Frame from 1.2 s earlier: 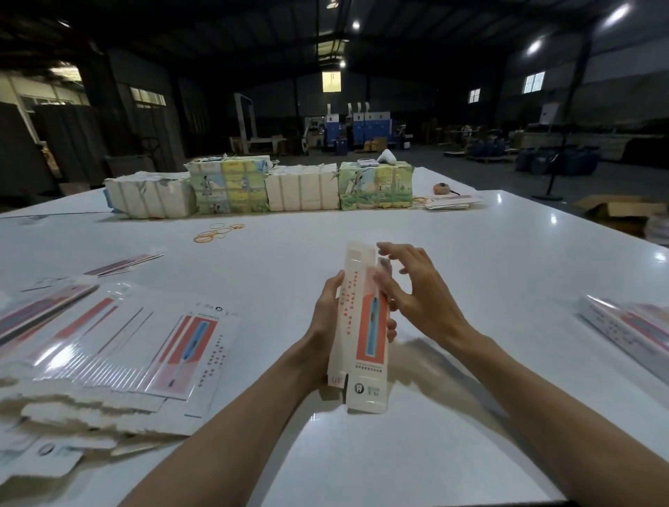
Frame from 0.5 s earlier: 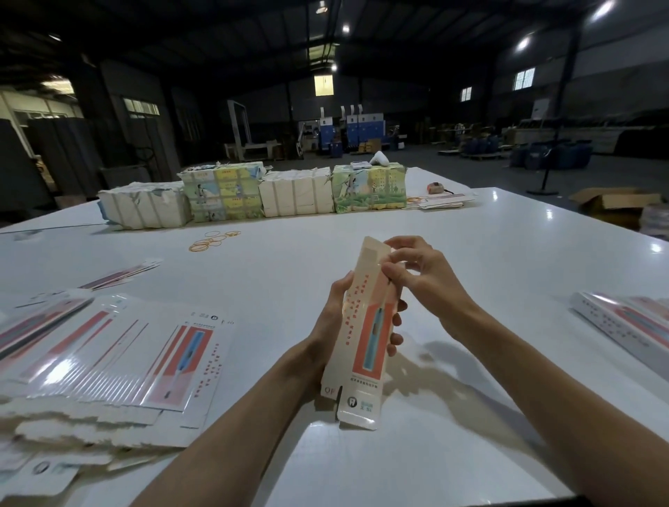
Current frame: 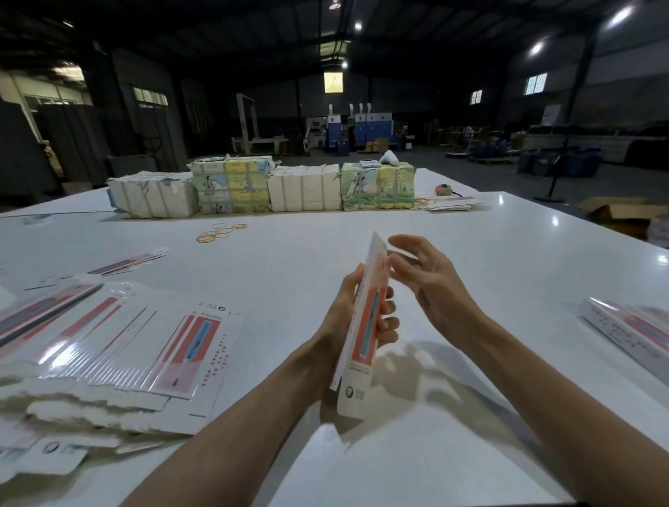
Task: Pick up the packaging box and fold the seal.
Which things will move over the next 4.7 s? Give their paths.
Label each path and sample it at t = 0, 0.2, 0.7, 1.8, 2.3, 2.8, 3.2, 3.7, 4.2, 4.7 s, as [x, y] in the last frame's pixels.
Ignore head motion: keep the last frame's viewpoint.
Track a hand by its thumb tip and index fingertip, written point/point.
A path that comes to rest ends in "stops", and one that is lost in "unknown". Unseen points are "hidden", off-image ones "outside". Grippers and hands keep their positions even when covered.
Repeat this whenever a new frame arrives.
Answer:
white and red toothbrush box: [363, 325] [363, 321] [370, 318] [369, 339] [369, 340] [371, 342] [362, 336] [374, 323] [409, 279] [591, 331]
left hand: [366, 266]/[388, 302] [352, 263]/[388, 285] [361, 265]/[356, 242] [409, 325]/[384, 270] [407, 326]/[384, 268] [411, 328]/[383, 259] [398, 315]/[371, 262] [370, 277]/[347, 258] [374, 302]/[365, 284] [383, 325]/[384, 324]
right hand: [392, 257]/[387, 247] [377, 276]/[378, 252] [379, 269]/[385, 239] [399, 269]/[391, 263] [399, 262]/[390, 264] [402, 265]/[391, 266] [378, 275]/[379, 265] [374, 281]/[376, 258] [403, 301]/[407, 261] [589, 334]/[582, 299]

